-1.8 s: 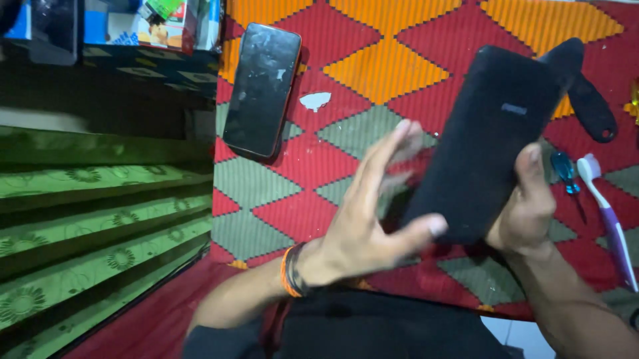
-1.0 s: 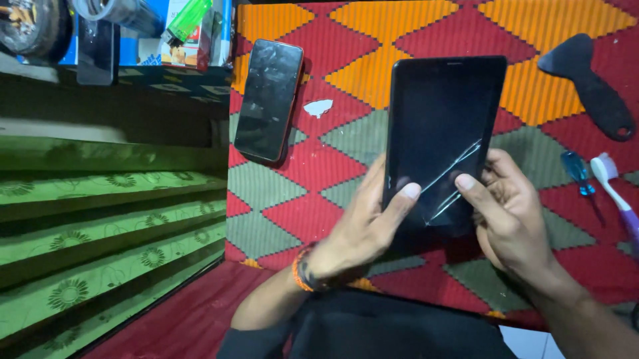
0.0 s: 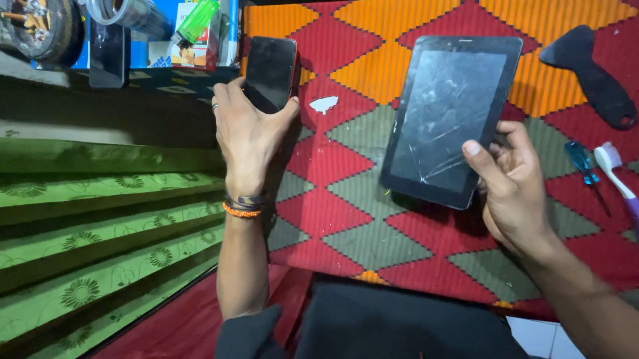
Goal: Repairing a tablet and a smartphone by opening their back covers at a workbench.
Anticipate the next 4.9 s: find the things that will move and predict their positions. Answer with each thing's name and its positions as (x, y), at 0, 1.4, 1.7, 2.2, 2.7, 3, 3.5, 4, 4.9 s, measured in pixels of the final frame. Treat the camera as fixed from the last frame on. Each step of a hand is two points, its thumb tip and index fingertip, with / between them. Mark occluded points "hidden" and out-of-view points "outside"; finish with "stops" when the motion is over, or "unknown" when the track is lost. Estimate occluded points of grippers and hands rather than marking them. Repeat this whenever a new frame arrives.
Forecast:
black tablet with cracked screen: (451, 122) (301, 100) (302, 89) stops
black smartphone with smudged screen: (268, 85) (272, 76) (272, 71) (275, 75) (290, 89) stops
orange-backed smartphone: hidden hidden hidden hidden (478, 131) (493, 126) (499, 123) (499, 120) (494, 114)
left hand: (294, 101)/(242, 84) (301, 91)/(250, 86) (303, 90)/(251, 85) (313, 88)/(256, 74) (471, 141)/(456, 105) (458, 135)/(464, 104) (460, 141)/(471, 98) (457, 128)/(479, 102) (459, 142)/(470, 93)
right hand: (471, 151)/(479, 129) (321, 122)/(313, 105) (376, 117)/(362, 104) (532, 113)/(510, 102) (495, 129)/(493, 117) (521, 119)/(509, 112) (538, 115)/(520, 97) (540, 125)/(535, 98) (534, 127)/(535, 97)

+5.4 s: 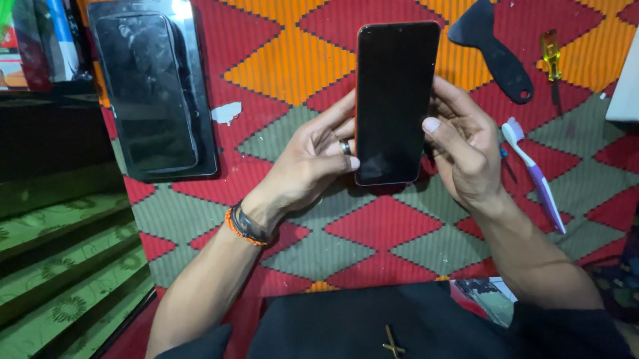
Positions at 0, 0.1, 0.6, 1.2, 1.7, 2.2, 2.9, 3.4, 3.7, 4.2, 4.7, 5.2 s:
orange-backed smartphone: (394, 104) (395, 103) (393, 106) (408, 119) (406, 122) (417, 146) (379, 95) (366, 93) (366, 95) (366, 95) (376, 89) (348, 125)
left hand: (349, 169)/(368, 89) (352, 164)/(367, 90) (352, 149)/(365, 90) (367, 153)/(378, 104) (365, 153)/(376, 103) (369, 170)/(390, 123) (342, 127)/(348, 81) (329, 121)/(334, 79) (325, 118)/(337, 80) (324, 119)/(335, 78) (335, 130)/(340, 80) (317, 104)/(297, 77)
right hand: (432, 130)/(424, 77) (430, 128)/(424, 77) (427, 130)/(423, 77) (444, 115)/(452, 102) (471, 86)/(473, 56) (488, 89)/(462, 86) (403, 139)/(400, 96) (396, 164)/(397, 79) (399, 174)/(399, 79) (397, 174)/(401, 77) (395, 171)/(418, 75) (378, 187)/(394, 116)

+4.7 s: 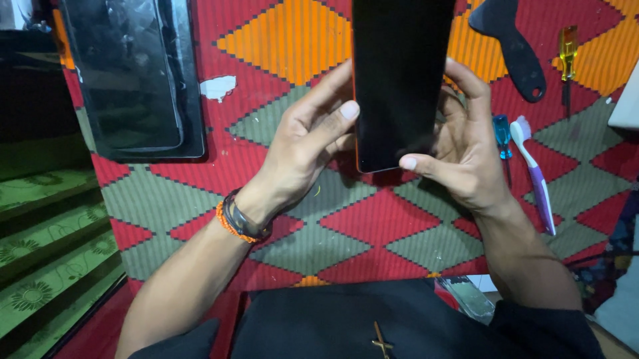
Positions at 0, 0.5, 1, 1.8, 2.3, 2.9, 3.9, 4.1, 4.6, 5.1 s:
orange-backed smartphone: (399, 75) (366, 112) (371, 102) (362, 126) (366, 123) (381, 99) (379, 100) (379, 100) (359, 115) (354, 110)
left hand: (351, 116)/(359, 61) (340, 85)/(322, 50) (319, 66)/(324, 24) (383, 142)/(337, 26) (381, 152)/(352, 24) (396, 177)/(362, 44) (394, 173)/(361, 47) (390, 165)/(361, 45) (350, 124)/(360, 66) (347, 119)/(339, 37)
right hand: (406, 166)/(448, 63) (385, 181)/(414, 106) (389, 172)/(396, 101) (356, 231)/(379, 141) (355, 210)/(374, 154) (367, 198)/(391, 136) (374, 199)/(391, 137) (375, 198)/(391, 136) (365, 196)/(369, 156) (367, 191)/(372, 159)

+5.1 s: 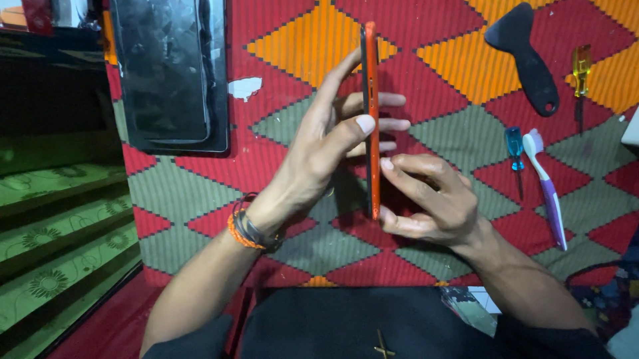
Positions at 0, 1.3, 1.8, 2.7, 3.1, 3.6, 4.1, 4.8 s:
orange-backed smartphone: (371, 120) (383, 118) (394, 88) (413, 106) (385, 121) (398, 135) (420, 164) (416, 163)
left hand: (366, 126)/(361, 52) (370, 127)/(346, 51) (377, 127)/(366, 69) (393, 139)/(356, 66) (414, 167)/(389, 100) (391, 129)/(405, 109) (405, 169)/(418, 152) (402, 163)/(413, 146)
right hand: (379, 198)/(385, 167) (388, 192)/(422, 162) (417, 170)/(424, 118) (436, 155)/(439, 163) (366, 201)/(389, 138) (433, 135)/(439, 116) (470, 126)/(488, 119) (463, 137)/(466, 112)

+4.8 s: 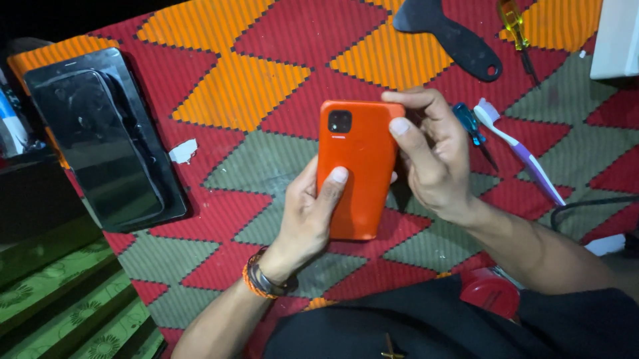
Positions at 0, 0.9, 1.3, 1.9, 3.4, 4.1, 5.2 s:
orange-backed smartphone: (358, 170) (359, 163) (359, 165) (365, 163) (324, 142) (307, 129) (304, 148)
left hand: (342, 175)/(354, 150) (324, 164)/(358, 143) (324, 164)/(357, 135) (332, 166)/(352, 128) (280, 145)/(328, 117) (264, 141)/(310, 105) (285, 147)/(310, 129)
right hand: (397, 129)/(393, 102) (354, 157)/(374, 88) (368, 131)/(373, 91) (368, 141)/(362, 118) (334, 176)/(338, 131) (390, 175)/(359, 205) (363, 197)/(350, 158)

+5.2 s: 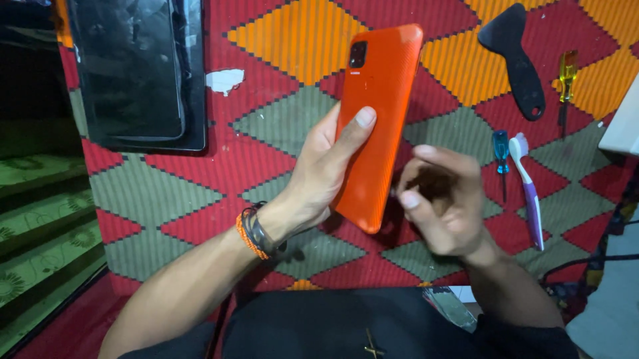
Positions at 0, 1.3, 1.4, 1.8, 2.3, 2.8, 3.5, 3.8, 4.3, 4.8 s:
orange-backed smartphone: (376, 127) (402, 163) (399, 161) (388, 151) (384, 147) (383, 142) (403, 165) (405, 168) (419, 167) (433, 168)
left hand: (367, 118)/(384, 112) (394, 148)/(415, 153) (391, 136)/(402, 155) (375, 125)/(395, 141) (374, 117)/(387, 156) (372, 115)/(384, 154) (393, 142)/(416, 158) (393, 149)/(418, 149) (390, 131)/(426, 145) (401, 205)/(399, 191)
right hand: (405, 194)/(422, 151) (450, 156)/(444, 125) (428, 161)/(419, 142) (396, 200)/(367, 203) (389, 210)/(359, 223) (386, 219)/(360, 232) (458, 150)/(447, 126) (471, 124)/(483, 87) (416, 172)/(448, 154) (430, 175)/(453, 156)

